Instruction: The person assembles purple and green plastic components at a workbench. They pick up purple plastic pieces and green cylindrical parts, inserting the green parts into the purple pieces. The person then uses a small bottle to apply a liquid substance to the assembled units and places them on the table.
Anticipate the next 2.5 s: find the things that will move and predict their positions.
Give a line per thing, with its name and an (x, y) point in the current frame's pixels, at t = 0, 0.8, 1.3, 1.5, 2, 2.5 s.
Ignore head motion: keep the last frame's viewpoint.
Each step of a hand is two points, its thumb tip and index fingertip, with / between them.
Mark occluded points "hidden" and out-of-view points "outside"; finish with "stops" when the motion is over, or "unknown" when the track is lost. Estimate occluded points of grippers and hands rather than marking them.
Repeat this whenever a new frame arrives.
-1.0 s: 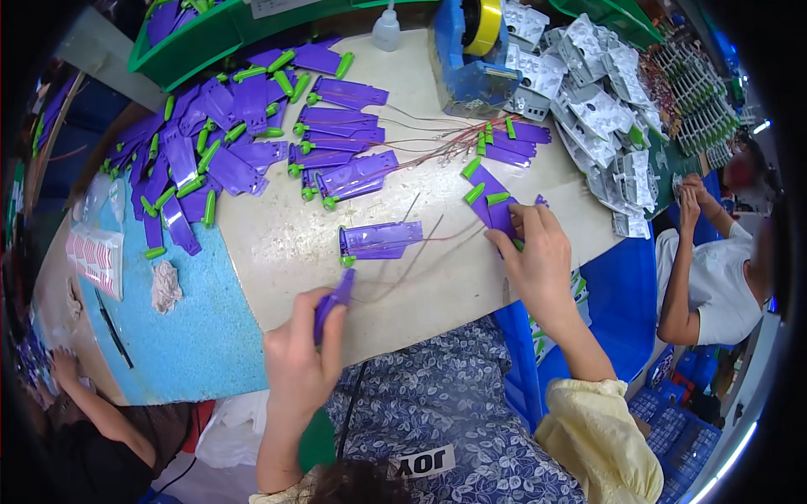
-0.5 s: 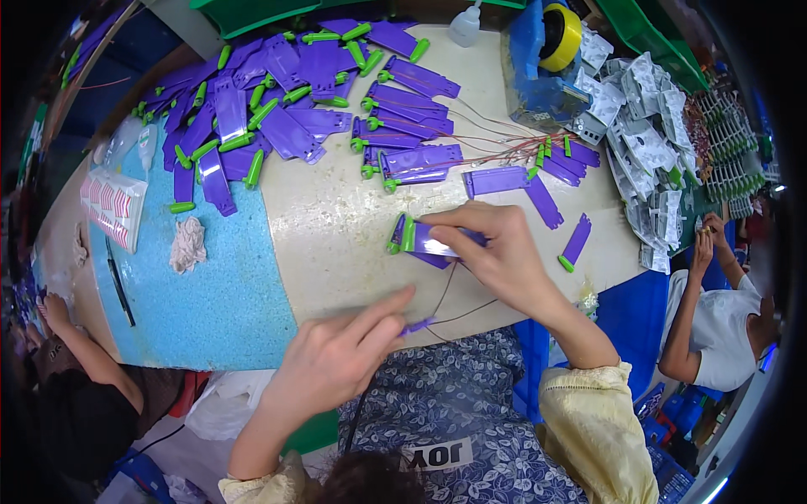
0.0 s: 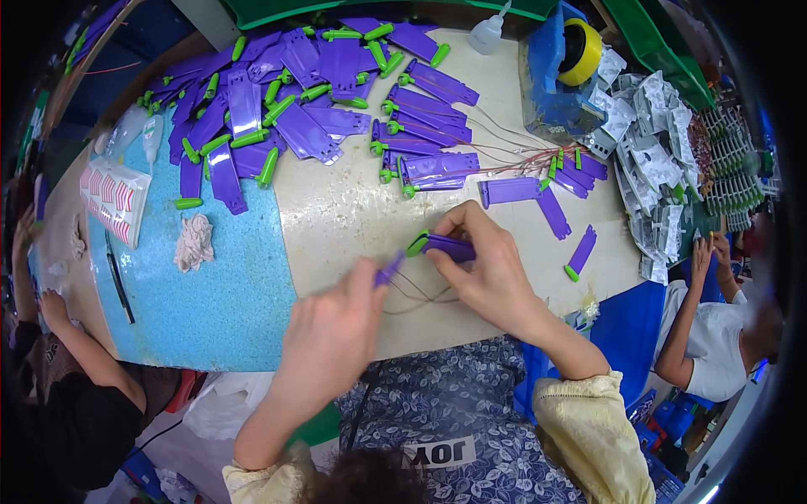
bunch of purple and green plastic pieces with wires: (444, 247) (449, 286) (438, 316) (422, 307) (427, 306) (416, 222)
left hand: (382, 297)/(376, 277) (460, 302)/(454, 277) (455, 300)/(458, 313) (440, 283)/(443, 295) (438, 282)/(447, 297) (429, 226)/(422, 210)
right hand: (432, 254)/(441, 232) (487, 283)/(495, 262) (507, 307)/(509, 298) (521, 255)/(523, 239) (497, 281)/(505, 270) (528, 201)/(528, 185)

